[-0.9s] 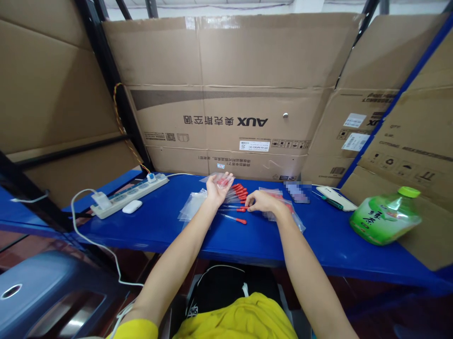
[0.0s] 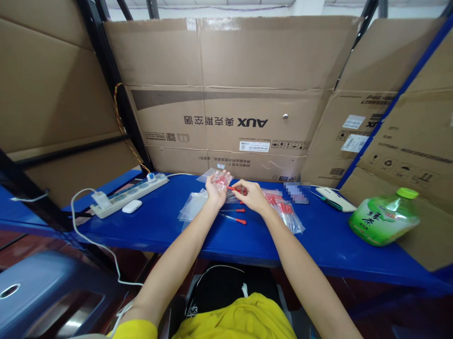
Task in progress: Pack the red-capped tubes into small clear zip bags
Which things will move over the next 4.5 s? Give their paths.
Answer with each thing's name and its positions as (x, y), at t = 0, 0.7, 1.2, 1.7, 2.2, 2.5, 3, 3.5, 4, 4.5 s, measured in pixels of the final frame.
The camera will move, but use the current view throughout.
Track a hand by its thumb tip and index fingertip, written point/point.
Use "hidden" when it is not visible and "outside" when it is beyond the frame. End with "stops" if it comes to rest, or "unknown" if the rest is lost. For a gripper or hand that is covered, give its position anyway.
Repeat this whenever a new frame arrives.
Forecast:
small clear zip bag: (214, 178) (221, 177) (225, 178) (226, 178) (227, 179) (219, 178) (214, 177) (213, 176) (225, 179) (229, 181)
red-capped tube: (233, 211) (233, 211) (233, 211) (233, 211) (233, 211) (233, 211) (236, 199) (236, 180) (228, 182) (229, 183)
left hand: (215, 175)/(219, 171) (226, 177)/(235, 173) (227, 177)/(239, 174) (230, 178)/(240, 175) (231, 178)/(239, 176) (222, 177)/(228, 171) (214, 174)/(221, 167) (214, 174)/(219, 167) (228, 177)/(235, 173) (234, 180)/(238, 174)
right hand: (234, 192)/(232, 190) (231, 191)/(229, 189) (234, 189)/(232, 188) (233, 189)/(230, 187) (233, 187)/(231, 187) (239, 189)/(237, 189) (242, 201)/(241, 202) (243, 184)/(243, 184) (239, 185)/(240, 186) (243, 183)/(246, 180)

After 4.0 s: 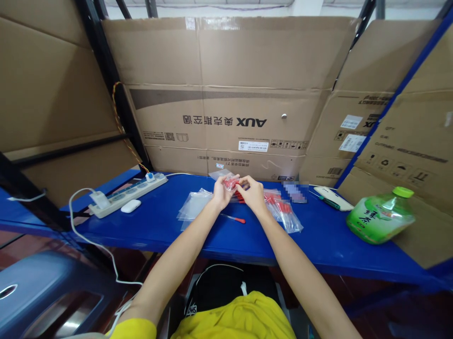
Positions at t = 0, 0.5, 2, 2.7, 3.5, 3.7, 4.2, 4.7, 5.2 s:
small clear zip bag: (224, 179) (228, 180) (228, 180) (229, 181) (249, 183) (245, 187) (235, 188) (237, 192) (236, 195)
left hand: (227, 177)/(234, 173) (233, 179)/(237, 173) (230, 178)/(241, 174) (229, 178)/(241, 176) (233, 170)/(239, 187) (239, 174)/(238, 177) (232, 171)/(232, 175) (241, 176)/(241, 178) (241, 176)/(240, 180)
right hand: (238, 185)/(239, 185) (242, 182)/(244, 179) (243, 185)/(243, 184) (243, 186)/(242, 185) (261, 170)/(261, 173) (258, 171)/(258, 174) (241, 180)/(243, 179) stops

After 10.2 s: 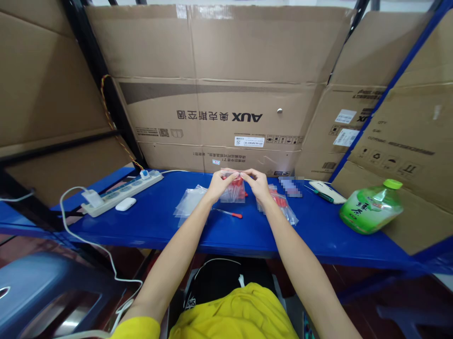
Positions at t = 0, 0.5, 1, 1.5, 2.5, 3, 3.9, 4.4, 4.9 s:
small clear zip bag: (233, 186) (272, 195) (276, 202) stops
small clear zip bag: (190, 202) (190, 202) (190, 202) (189, 203) (214, 164) (235, 170) (232, 172) stops
left hand: (239, 173)/(239, 174) (236, 174)/(239, 176) (236, 180)/(238, 182) (243, 183)/(243, 179) unknown
right hand: (242, 174)/(242, 176) (275, 179)/(277, 179) (262, 173)/(261, 169) (190, 196)/(194, 191) (221, 161)/(224, 157) (240, 169)/(247, 164) (237, 171)/(235, 174) stops

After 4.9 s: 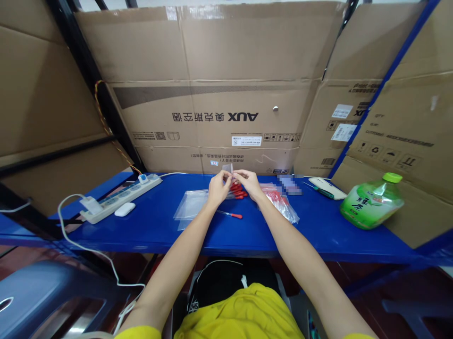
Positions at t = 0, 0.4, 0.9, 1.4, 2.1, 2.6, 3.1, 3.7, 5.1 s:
small clear zip bag: (228, 172) (229, 174) (228, 173) (225, 170) (228, 170) (221, 178) stops
left hand: (231, 177)/(232, 178) (231, 177)/(232, 176) (230, 176)/(230, 181) (232, 179)/(232, 182) (230, 172)/(235, 180) (209, 164)/(221, 166) (204, 165)/(218, 164) (205, 164)/(214, 165) (219, 168)/(222, 167)
right hand: (233, 174)/(232, 174) (233, 176)/(234, 177) (238, 176)/(239, 177) (236, 179)/(236, 175) (243, 174)/(242, 175) (231, 181)/(226, 175) (229, 181)/(233, 182) (228, 184)/(228, 179) (225, 182)/(225, 178)

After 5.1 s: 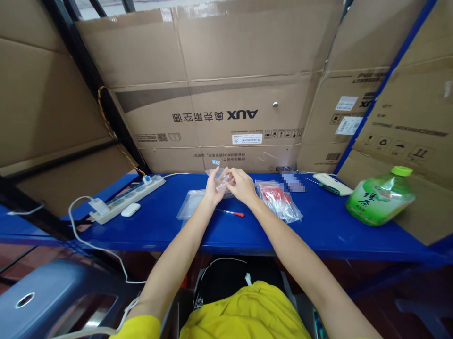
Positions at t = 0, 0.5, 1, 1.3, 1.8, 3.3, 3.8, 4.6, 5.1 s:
small clear zip bag: (220, 179) (205, 178) (195, 179) (205, 177) (212, 176) (204, 178) (203, 179) (204, 179) (211, 174)
red-capped tube: (231, 213) (227, 212) (224, 177) (219, 181) (213, 180) (205, 179) (203, 179) hidden hidden
red-capped tube: hidden hidden hidden hidden hidden (232, 187) (234, 187) (220, 181) (213, 177)
left hand: (220, 167)/(223, 166) (196, 167)/(200, 165) (185, 169)/(188, 169) (196, 168)/(200, 168) (208, 169)/(208, 165) (198, 172)/(200, 172) (197, 172)/(199, 171) (196, 172)/(199, 171) (208, 171)/(210, 167)
right hand: (226, 181)/(226, 177) (238, 221)/(241, 215) (234, 182)/(235, 180) (227, 183)/(228, 181) (222, 185)/(221, 184) (241, 188)/(238, 187) (243, 188)/(242, 185) (226, 183)/(225, 182) (222, 183)/(222, 183)

